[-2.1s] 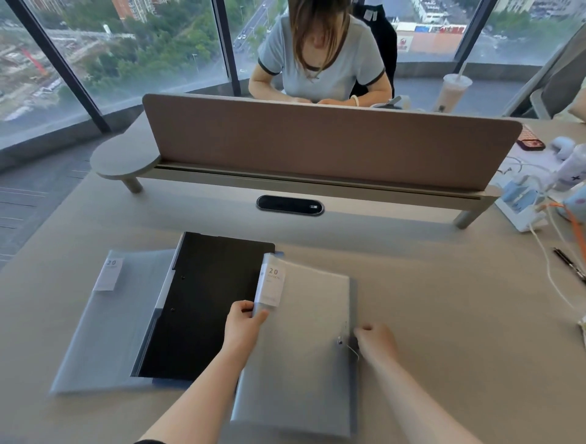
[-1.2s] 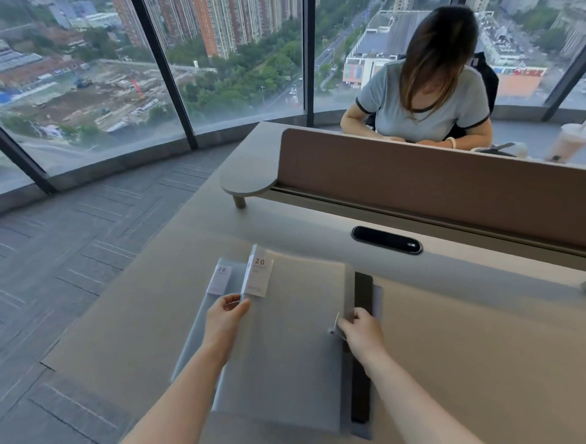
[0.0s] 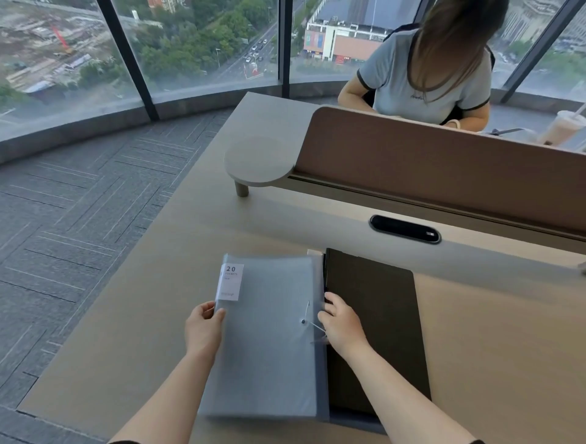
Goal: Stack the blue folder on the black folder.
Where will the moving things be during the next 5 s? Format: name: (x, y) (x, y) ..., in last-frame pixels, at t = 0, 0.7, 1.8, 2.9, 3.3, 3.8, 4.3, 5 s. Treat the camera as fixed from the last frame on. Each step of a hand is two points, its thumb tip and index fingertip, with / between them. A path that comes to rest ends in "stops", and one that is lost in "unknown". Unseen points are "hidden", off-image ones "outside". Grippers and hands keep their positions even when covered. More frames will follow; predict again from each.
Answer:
black folder: (377, 325) (377, 325) (387, 336) (389, 339) (402, 351) (397, 346) (375, 322) (269, 322)
left hand: (222, 312)/(216, 305) (252, 307)/(245, 293) (337, 329)/(327, 308) (325, 323)/(319, 305) (335, 323)/(328, 317) (357, 328)/(343, 327) (332, 302)/(326, 293) (225, 312)/(226, 303)
right hand: (323, 315)/(319, 294) (398, 326)/(421, 320) (423, 331)/(428, 336) (419, 343)/(416, 334) (434, 351)/(430, 342) (428, 344)/(430, 337) (418, 315)/(419, 310) (320, 308)/(323, 299)

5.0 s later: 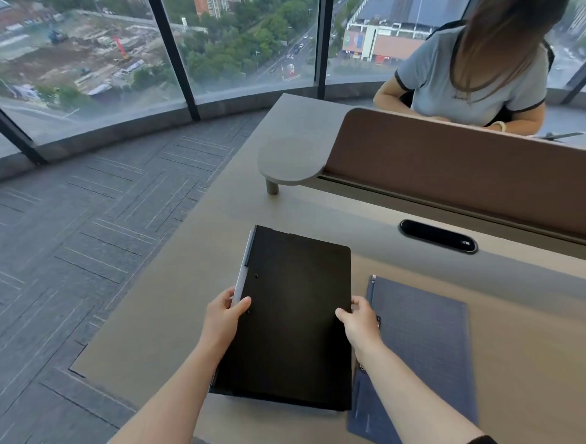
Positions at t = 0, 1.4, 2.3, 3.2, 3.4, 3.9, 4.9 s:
black folder: (289, 317) (273, 324) (273, 324) (273, 324) (254, 329) (255, 266) (257, 268)
blue clipboard folder: (417, 357) (417, 357) (436, 365) (340, 337) (328, 327) (299, 319) (304, 322)
left hand: (249, 302)/(250, 294) (361, 337)/(360, 332) (357, 336)/(354, 322) (259, 306)/(222, 287) (258, 308)/(242, 307) (247, 300)/(242, 298) (274, 302)/(255, 319)
right hand: (340, 308)/(344, 299) (448, 366)/(471, 377) (480, 357)/(469, 349) (382, 325)/(373, 318) (373, 319)/(365, 325) (348, 317)/(343, 324) (341, 314)/(346, 317)

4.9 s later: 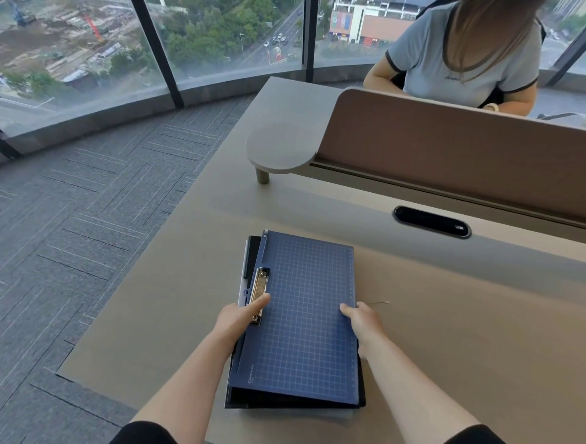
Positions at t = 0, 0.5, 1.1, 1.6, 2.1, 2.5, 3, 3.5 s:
black folder: (251, 261) (256, 253) (288, 239) (391, 244) (455, 260) (454, 273) (443, 275) (442, 275)
blue clipboard folder: (302, 316) (309, 311) (342, 308) (454, 328) (538, 348) (528, 357) (511, 354) (509, 356)
left hand: (270, 296)/(251, 314) (279, 297)/(265, 302) (313, 305)/(291, 268) (425, 318)/(408, 274) (517, 341)/(487, 295) (508, 348)/(490, 309) (494, 345)/(462, 302) (504, 346)/(446, 298)
right hand: (338, 305)/(344, 307) (350, 304)/(344, 296) (388, 297)/(385, 285) (514, 328)/(507, 315) outside outside/(579, 346) (571, 358)/(563, 347) (573, 354)/(574, 354)

